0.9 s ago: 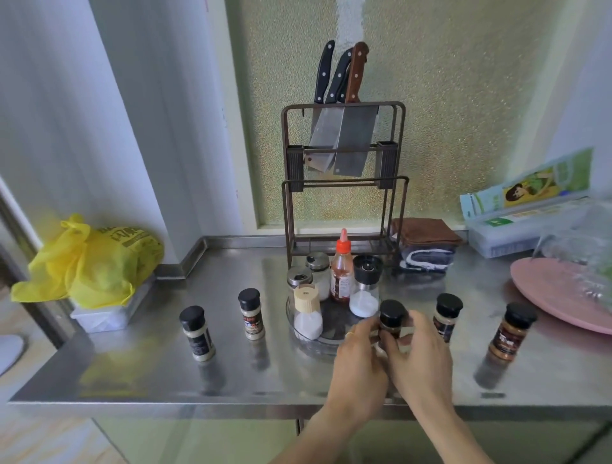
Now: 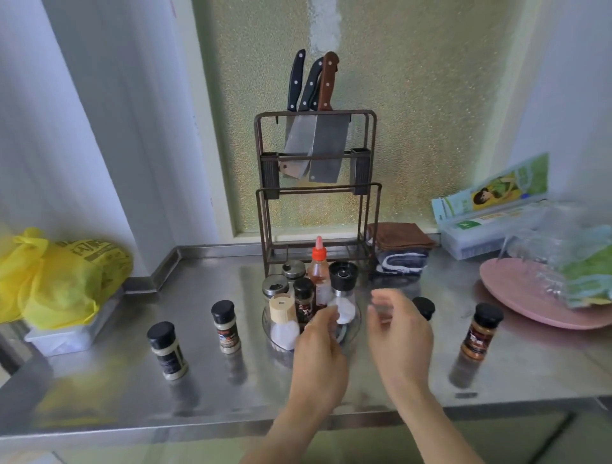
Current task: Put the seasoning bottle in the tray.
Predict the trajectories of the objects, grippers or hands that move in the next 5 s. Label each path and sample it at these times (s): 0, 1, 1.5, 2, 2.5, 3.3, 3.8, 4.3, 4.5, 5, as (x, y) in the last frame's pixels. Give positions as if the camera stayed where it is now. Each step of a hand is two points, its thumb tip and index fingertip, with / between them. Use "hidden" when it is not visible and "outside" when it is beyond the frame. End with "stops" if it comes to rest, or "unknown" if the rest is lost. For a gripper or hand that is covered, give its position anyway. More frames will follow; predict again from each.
black-capped beige spice bottle: (423, 311) (327, 306) (325, 302) (325, 302) (325, 302) (325, 302) hidden hidden hidden (322, 296)
black-capped red-brown spice bottle: (480, 332) (480, 332) (483, 333) (351, 315) (303, 335) hidden hidden hidden hidden (294, 327)
white spice bottle with black label: (167, 351) (167, 351) (167, 351) (167, 351) (167, 351) (214, 304) (329, 314) (322, 329) (321, 329) (317, 328)
pale spice bottle with red-black label: (226, 327) (226, 327) (226, 327) (226, 327) (226, 327) (255, 328) (349, 305) (341, 323) stops
left hand: (323, 340)/(339, 311) (323, 327)/(330, 301) (460, 355)/(454, 320) (332, 367)/(351, 309) (276, 362)/(280, 326) (231, 307)/(214, 274) (335, 309)/(330, 272) (331, 329)/(321, 298) (333, 316)/(312, 285) (274, 343)/(269, 325)
right hand: (369, 309)/(374, 292) (324, 303)/(326, 280) (475, 327)/(514, 308) (341, 327)/(351, 308) (299, 339)/(311, 314) (242, 330)/(248, 297) (342, 302)/(357, 279) (338, 326)/(342, 298) (338, 324)/(354, 291) (343, 341)/(348, 322)

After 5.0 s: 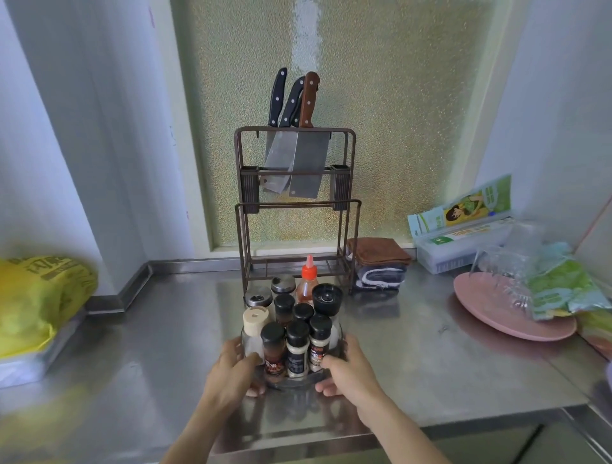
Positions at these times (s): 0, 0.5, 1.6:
black-capped dark spice bottle: (284, 309) (268, 312) (161, 261)
black-capped beige spice bottle: (303, 314) (294, 315) (185, 266)
black-capped red-brown spice bottle: (274, 348) (262, 354) (155, 290)
white spice bottle with black label: (297, 348) (289, 352) (180, 290)
pale spice bottle with red-black label: (319, 342) (313, 342) (200, 286)
round clear tray with seasonings: (292, 355) (281, 359) (171, 297)
left hand: (252, 366)/(247, 346) (242, 370)/(242, 346) (138, 310)/(142, 297)
right hand: (324, 361)/(329, 341) (318, 364)/(318, 334) (203, 297)/(204, 286)

